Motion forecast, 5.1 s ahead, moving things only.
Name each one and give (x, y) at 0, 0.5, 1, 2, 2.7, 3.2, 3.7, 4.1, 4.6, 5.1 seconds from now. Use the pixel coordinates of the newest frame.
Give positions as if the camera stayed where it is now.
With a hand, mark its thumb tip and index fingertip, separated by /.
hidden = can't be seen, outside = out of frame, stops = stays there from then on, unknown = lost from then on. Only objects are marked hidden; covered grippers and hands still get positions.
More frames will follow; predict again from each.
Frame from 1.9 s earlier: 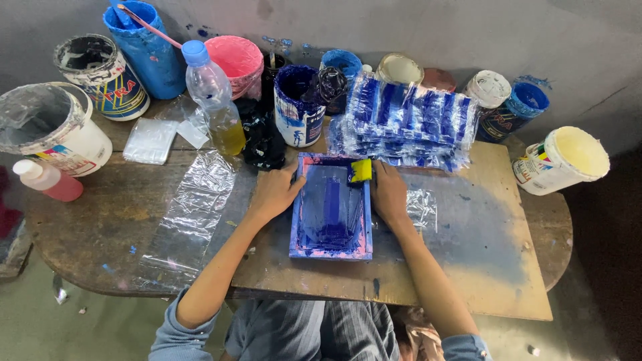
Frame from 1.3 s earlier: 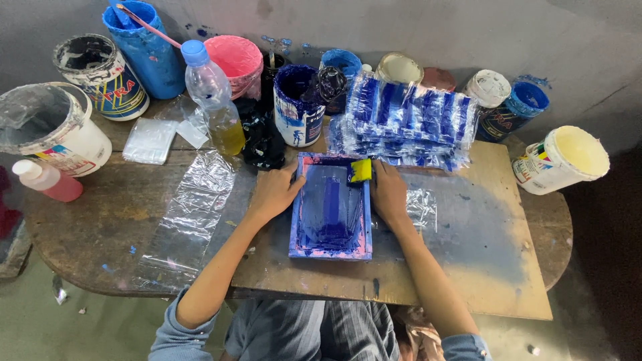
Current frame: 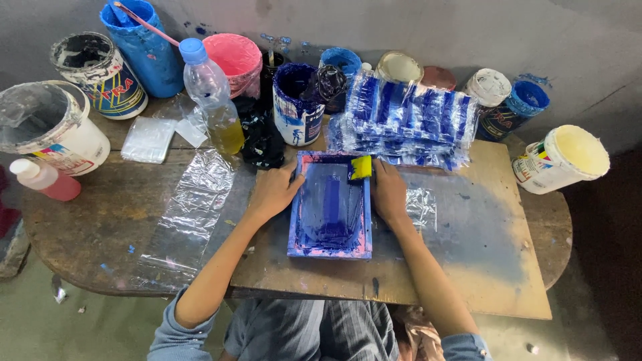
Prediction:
blue screen-printing frame: (330, 205) (330, 203) (331, 202) (304, 197) (267, 192) (264, 191) (264, 192) (271, 191) (334, 205) (344, 203)
yellow squeegee: (360, 167) (360, 167) (360, 167) (343, 156) (307, 146) (304, 144) (305, 147) (310, 145) (366, 171) (370, 173)
clear plastic bag with blue stripes: (413, 209) (413, 209) (413, 209) (413, 209) (371, 210) (367, 208) (369, 207) (371, 204) (387, 209) (387, 209)
left hand: (301, 172)/(296, 160) (303, 172)/(296, 161) (304, 171)/(298, 160) (281, 166)/(278, 149) (239, 160)/(241, 147) (237, 159)/(240, 143) (238, 158)/(239, 141) (244, 157)/(246, 141) (309, 173)/(300, 177) (315, 168)/(309, 154)
right hand: (370, 177)/(373, 161) (372, 176)/(372, 161) (372, 176)/(372, 162) (370, 173)/(369, 166) (358, 198)/(354, 187) (346, 197)/(343, 186) (350, 197)/(345, 186) (352, 193)/(345, 173) (391, 152)/(372, 180) (389, 155)/(381, 153)

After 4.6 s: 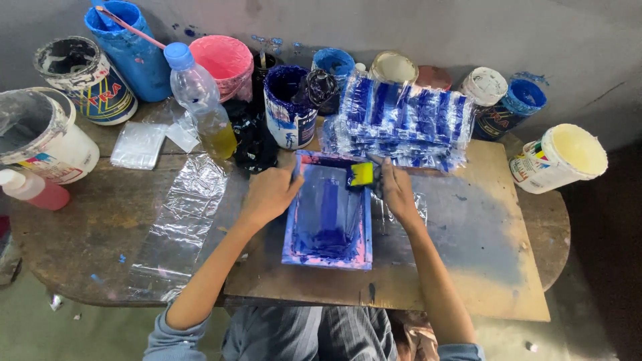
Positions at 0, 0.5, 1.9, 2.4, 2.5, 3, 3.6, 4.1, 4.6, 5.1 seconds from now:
yellow squeegee: (361, 174) (365, 175) (365, 175) (363, 178) (363, 178) (362, 170) (351, 167) (349, 185) (345, 214) (342, 192)
left hand: (303, 177)/(294, 181) (310, 171)/(303, 157) (310, 179)/(303, 165) (312, 176)/(300, 158) (310, 171)/(303, 149) (309, 175)/(314, 160) stops
right hand: (386, 155)/(367, 184) (384, 158)/(377, 155) (374, 165)/(377, 158) (371, 169)/(378, 158) (369, 171)/(377, 158) (369, 171)/(374, 153) (358, 170)/(357, 163) (358, 191)/(355, 185) (352, 221)/(350, 217) (349, 196)/(351, 193)

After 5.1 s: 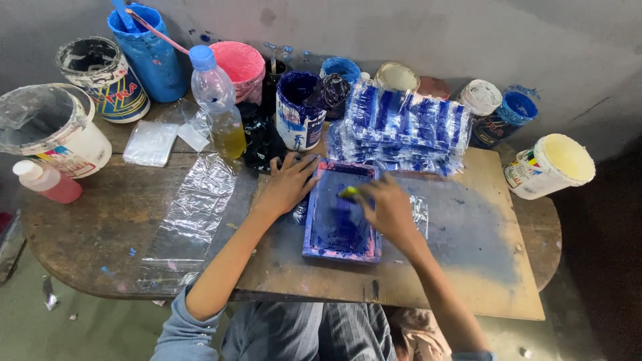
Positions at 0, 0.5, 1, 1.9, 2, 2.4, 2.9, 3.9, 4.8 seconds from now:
yellow squeegee: (348, 193) (343, 181) (341, 212) (343, 217) (347, 194) (353, 178) (341, 201) (351, 211) (346, 218)
right hand: (355, 196)/(357, 194) (351, 186)/(349, 182) (353, 214)/(347, 214) (353, 221)/(349, 220) (353, 199)/(355, 197) (354, 184)/(357, 180) (350, 204)/(345, 203) (361, 214)/(356, 205) (344, 218)/(349, 211)

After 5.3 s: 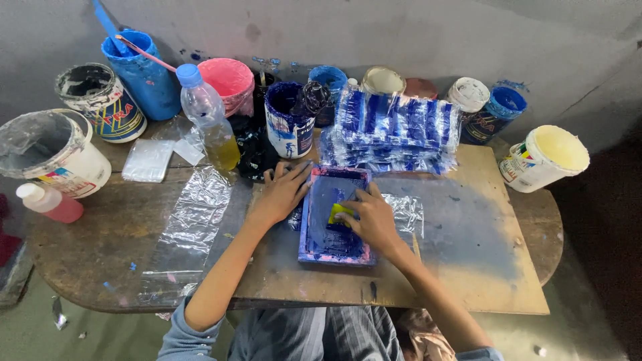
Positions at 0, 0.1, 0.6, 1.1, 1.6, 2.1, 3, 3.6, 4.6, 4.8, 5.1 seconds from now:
yellow squeegee: (340, 215) (340, 212) (341, 199) (339, 179) (362, 165) (362, 180) stops
left hand: (309, 183)/(313, 168) (309, 184)/(313, 167) (309, 183)/(313, 167) (310, 184)/(313, 167) (305, 175)/(305, 161) (294, 182)/(291, 181) (295, 187)/(293, 182) (296, 192)/(294, 170) (294, 194)/(287, 163) stops
right hand: (339, 216)/(343, 207) (338, 213)/(343, 205) (341, 199)/(344, 191) (342, 178)/(345, 172) (366, 165)/(368, 160) (367, 177)/(369, 166) (367, 199)/(373, 176) (366, 207)/(370, 183) (367, 208)/(378, 180) stops

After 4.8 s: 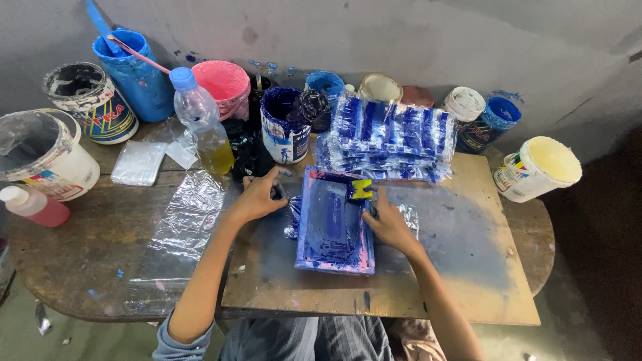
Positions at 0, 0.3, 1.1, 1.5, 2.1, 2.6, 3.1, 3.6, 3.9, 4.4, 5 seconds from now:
blue screen-printing frame: (336, 220) (337, 220) (337, 219) (340, 217) (378, 205) (414, 191) (413, 195) (406, 197) (384, 211) (380, 210) (353, 222)
yellow squeegee: (361, 190) (361, 190) (362, 190) (363, 189) (400, 175) (439, 166) (445, 170) (435, 171) (409, 179) (403, 179) (373, 187)
clear plastic bag with blue stripes: (407, 219) (407, 219) (407, 219) (407, 219) (407, 219) (407, 219) (331, 218) (325, 216) (312, 215) stops
left hand: (289, 202)/(284, 169) (287, 201)/(285, 170) (289, 201)/(284, 169) (291, 201)/(281, 172) (290, 201)/(281, 200) (288, 192)/(292, 181) (350, 278)/(354, 245) (350, 282)/(360, 248) (292, 194)/(294, 186) (280, 196)/(281, 191) (281, 184)/(283, 183)
right hand: (362, 217)/(375, 189) (360, 216)/(376, 188) (362, 216)/(375, 191) (363, 214)/(375, 191) (401, 200)/(405, 171) (444, 188)/(448, 166) (440, 191)/(451, 168) (438, 191)/(441, 171) (415, 203)/(417, 180) (410, 201)/(411, 178) (375, 213)/(386, 187)

